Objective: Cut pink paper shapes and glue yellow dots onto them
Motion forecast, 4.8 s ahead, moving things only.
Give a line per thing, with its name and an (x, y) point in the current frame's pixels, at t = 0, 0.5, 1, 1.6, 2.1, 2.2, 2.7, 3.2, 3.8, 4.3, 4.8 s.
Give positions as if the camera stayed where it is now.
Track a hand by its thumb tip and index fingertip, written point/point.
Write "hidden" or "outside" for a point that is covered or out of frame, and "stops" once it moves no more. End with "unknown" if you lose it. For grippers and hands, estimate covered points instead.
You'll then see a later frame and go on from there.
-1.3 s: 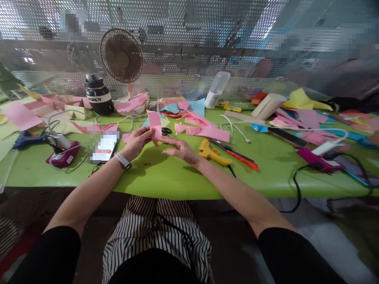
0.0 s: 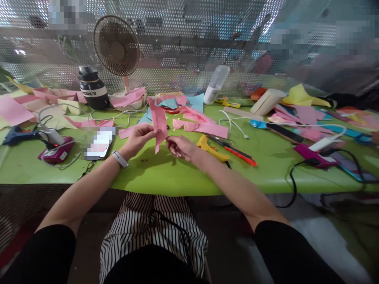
folded pink paper cutout: (160, 128) (160, 130) (161, 133) (154, 152) (158, 156) stops
left hand: (160, 132)/(158, 135) (162, 135)/(159, 138) (159, 141)/(156, 130) (154, 151)/(159, 148) (151, 159)/(153, 160) (149, 158)/(151, 160) (153, 157)/(150, 159) (153, 155)/(151, 158) (153, 156)/(152, 157) (154, 153)/(151, 157) (152, 154)/(151, 153)
right hand: (162, 137)/(167, 145) (163, 133)/(167, 136) (160, 136)/(166, 139) (162, 146)/(162, 149) (160, 154)/(161, 151) (158, 154)/(161, 153) stops

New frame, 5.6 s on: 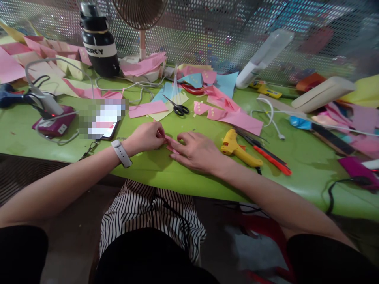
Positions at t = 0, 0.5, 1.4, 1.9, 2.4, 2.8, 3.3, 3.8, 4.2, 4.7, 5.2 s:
folded pink paper cutout: (166, 140) (166, 140) (170, 142) (169, 142) (170, 141) (171, 141) (170, 142) (170, 141) (169, 141) (169, 140) (172, 146)
left hand: (162, 139)/(162, 138) (159, 145)/(166, 142) (165, 156)/(168, 141) (163, 157)/(167, 142) (158, 158)/(160, 147) (170, 143)/(157, 155) (171, 142)/(157, 152) (166, 142)/(153, 150) (165, 146)/(148, 152) (155, 128)/(157, 121) (151, 148)/(156, 146)
right hand: (171, 154)/(167, 141) (167, 157)/(170, 145) (172, 140)/(179, 142) (162, 149)/(176, 144) (165, 145)/(175, 144) (166, 143)/(175, 144) (166, 145)/(176, 143) (165, 145)/(175, 144) (164, 146)/(174, 143) (173, 131)/(178, 131) (181, 138)/(175, 140)

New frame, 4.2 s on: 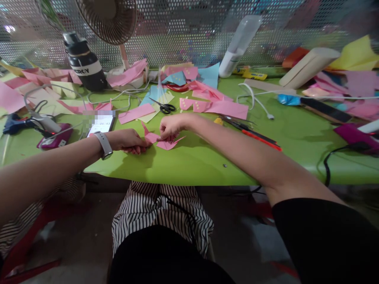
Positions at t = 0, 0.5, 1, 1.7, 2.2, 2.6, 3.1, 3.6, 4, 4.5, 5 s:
left hand: (156, 146)/(141, 153) (144, 131)/(146, 124) (142, 150)/(146, 147) (158, 158)/(161, 151) (159, 152)/(162, 150) (161, 151)/(168, 149) (158, 156)/(165, 151) (161, 158)/(167, 146) (163, 160)/(160, 153) (163, 158)/(164, 151) (164, 158)/(164, 151)
right hand: (155, 146)/(164, 142) (160, 131)/(166, 130) (171, 136)/(166, 139) (168, 145)/(171, 147) (169, 143)/(171, 148) (172, 143)/(167, 144) (171, 139)/(169, 140) (170, 138)/(169, 140) (169, 138)/(169, 138) (171, 134)/(171, 134) (171, 137)/(175, 139)

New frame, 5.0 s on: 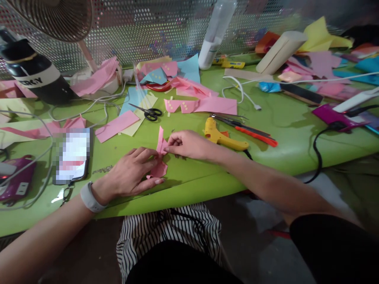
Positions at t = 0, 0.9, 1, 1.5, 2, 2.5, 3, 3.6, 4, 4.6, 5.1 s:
folded pink paper cutout: (160, 157) (162, 155) (162, 155) (161, 155) (162, 155) (162, 155) (160, 155) (161, 157) (160, 156) (160, 155) (156, 145)
left hand: (163, 183)/(160, 168) (159, 182)/(165, 166) (158, 181)/(166, 166) (157, 180)/(165, 167) (158, 180)/(165, 167) (157, 181)/(164, 167) (156, 176)/(161, 165) (155, 181)/(161, 167) (156, 182)/(161, 168) (155, 182)/(160, 167) (142, 163)/(153, 153)
right hand: (164, 150)/(169, 151) (166, 157)/(172, 146) (167, 157)/(173, 146) (166, 157)/(172, 147) (169, 158)/(174, 146) (166, 158)/(173, 147) (164, 156)/(171, 149) (168, 163)/(174, 148) (163, 161)/(169, 147) (169, 159)/(173, 147) (164, 136)/(165, 135)

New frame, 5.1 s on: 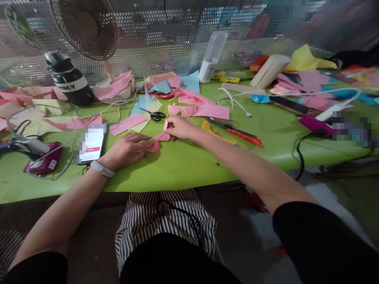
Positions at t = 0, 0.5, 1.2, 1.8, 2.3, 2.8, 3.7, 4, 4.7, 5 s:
folded pink paper cutout: (159, 139) (154, 122) (154, 123) (154, 127) (153, 127) stops
left hand: (146, 151)/(156, 144) (148, 129)/(140, 117) (154, 126)/(152, 128) (156, 130)/(153, 131) (154, 129)/(151, 132) (151, 126)/(150, 130) stops
right hand: (166, 133)/(167, 132) (164, 120)/(167, 120) (154, 128)/(158, 131) (155, 131)/(160, 133) (154, 132)/(158, 134) (159, 123)/(160, 127) (161, 122)/(162, 123) (163, 123)/(163, 124) stops

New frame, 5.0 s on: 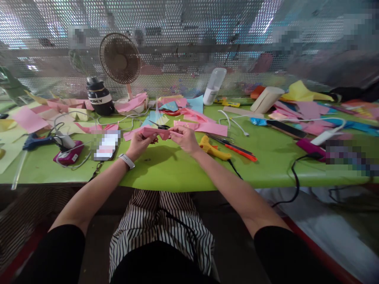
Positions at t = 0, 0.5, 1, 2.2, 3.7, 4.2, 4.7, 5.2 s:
folded pink paper cutout: (159, 133) (159, 133) (159, 131) (160, 146) (156, 128) (157, 132) (158, 132) (156, 128)
left hand: (159, 134)/(157, 136) (160, 134)/(158, 137) (151, 127)/(154, 127) (161, 146)/(162, 145) (150, 127)/(151, 123) (153, 129)/(150, 117) (154, 129)/(157, 128) (146, 123)/(146, 126)
right hand: (168, 134)/(168, 132) (170, 133)/(169, 134) (172, 132)/(169, 133) (169, 132)/(164, 127) (164, 135)/(167, 139) (163, 137)/(166, 141) (163, 136)/(167, 140) (177, 122)/(179, 127)

